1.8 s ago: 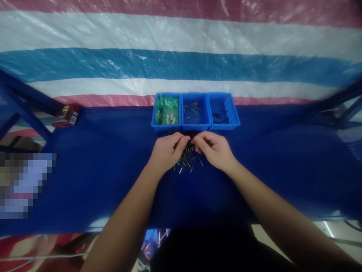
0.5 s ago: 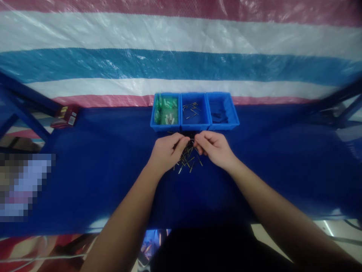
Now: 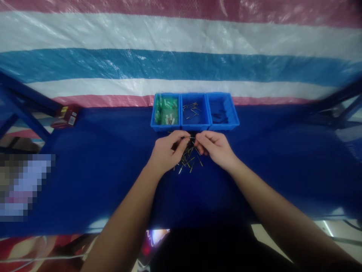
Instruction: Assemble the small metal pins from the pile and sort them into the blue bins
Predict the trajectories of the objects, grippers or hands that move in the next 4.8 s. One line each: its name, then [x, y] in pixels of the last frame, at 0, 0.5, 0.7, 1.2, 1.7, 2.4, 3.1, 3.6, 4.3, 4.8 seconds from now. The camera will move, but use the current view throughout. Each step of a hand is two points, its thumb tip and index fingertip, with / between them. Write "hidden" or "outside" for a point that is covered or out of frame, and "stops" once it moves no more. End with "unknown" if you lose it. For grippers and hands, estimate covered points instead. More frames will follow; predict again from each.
small metal pin: [192, 138] [193, 137] [193, 136] [205, 123] hidden hidden hidden hidden hidden hidden
small metal pin: hidden hidden hidden hidden [199, 134] [192, 137] stops
right hand: [197, 135]/[197, 146] [197, 134]/[197, 145] [198, 133]/[198, 142] [210, 121]/[207, 129] [204, 138]/[201, 135] [194, 139]/[193, 138] [192, 137]/[192, 142] [193, 138]/[193, 140] [192, 141]/[193, 138] [194, 137]/[196, 144]

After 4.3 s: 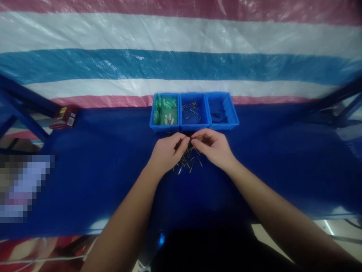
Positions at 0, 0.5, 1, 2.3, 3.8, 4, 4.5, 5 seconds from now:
left hand: [188, 140]/[187, 143] [189, 143]/[190, 139] [189, 142]/[189, 138] [190, 142]/[191, 136] [189, 141]/[190, 134] [189, 141]/[190, 136] stops
right hand: [191, 141]/[192, 138] [193, 137]/[196, 144] [193, 138]/[193, 142] [194, 139]/[193, 140] [194, 137]/[193, 141] [194, 136]/[194, 143] stops

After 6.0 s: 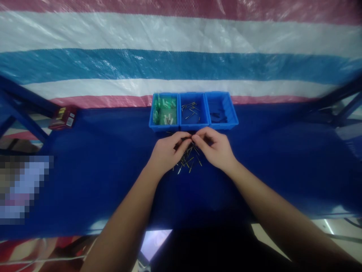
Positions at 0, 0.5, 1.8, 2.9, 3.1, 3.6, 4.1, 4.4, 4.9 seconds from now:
right hand: [193, 137]/[194, 140] [192, 140]/[190, 135] [192, 139]/[191, 137] [194, 137]/[193, 139] [193, 139]/[191, 138] [193, 138]/[192, 137] [192, 140]/[192, 133] [193, 140]/[190, 137] [193, 139]/[193, 138]

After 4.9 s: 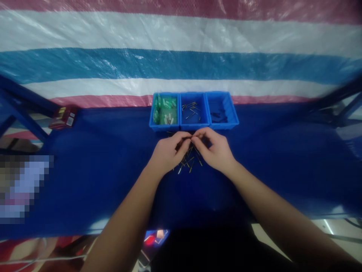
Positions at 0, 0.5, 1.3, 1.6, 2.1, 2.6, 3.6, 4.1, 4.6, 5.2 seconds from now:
right hand: [194, 139]/[193, 138] [193, 139]/[192, 137] [216, 121]/[217, 115] [200, 138]/[198, 135] [200, 141]/[197, 138] [196, 138]/[203, 135] [195, 138]/[193, 134] [194, 139]/[193, 136] stops

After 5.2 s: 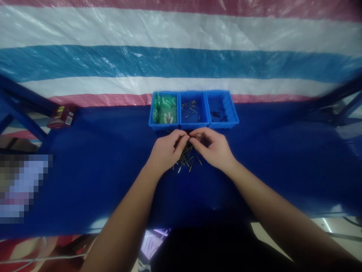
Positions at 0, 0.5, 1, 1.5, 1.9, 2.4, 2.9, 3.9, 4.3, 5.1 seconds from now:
right hand: [191, 139]/[191, 136] [193, 137]/[192, 141] [193, 138]/[192, 141] [195, 139]/[193, 138] [193, 140]/[191, 138] [193, 139]/[191, 137] [193, 137]/[193, 144] [193, 139]/[192, 139] [193, 141]/[191, 138] [191, 138]/[191, 136]

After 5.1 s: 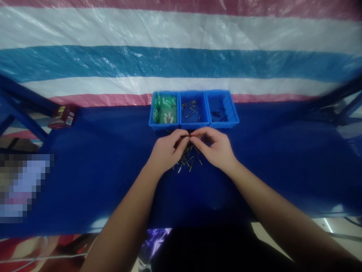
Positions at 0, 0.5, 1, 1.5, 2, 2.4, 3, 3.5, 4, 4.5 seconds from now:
right hand: [192, 138]/[192, 136] [193, 137]/[193, 141] [192, 138]/[192, 140] [195, 136]/[194, 141] [191, 140]/[190, 145] [209, 120]/[206, 132] [220, 113]/[215, 123] [198, 143]/[197, 140] [196, 138]/[198, 136] [192, 139]/[194, 134]

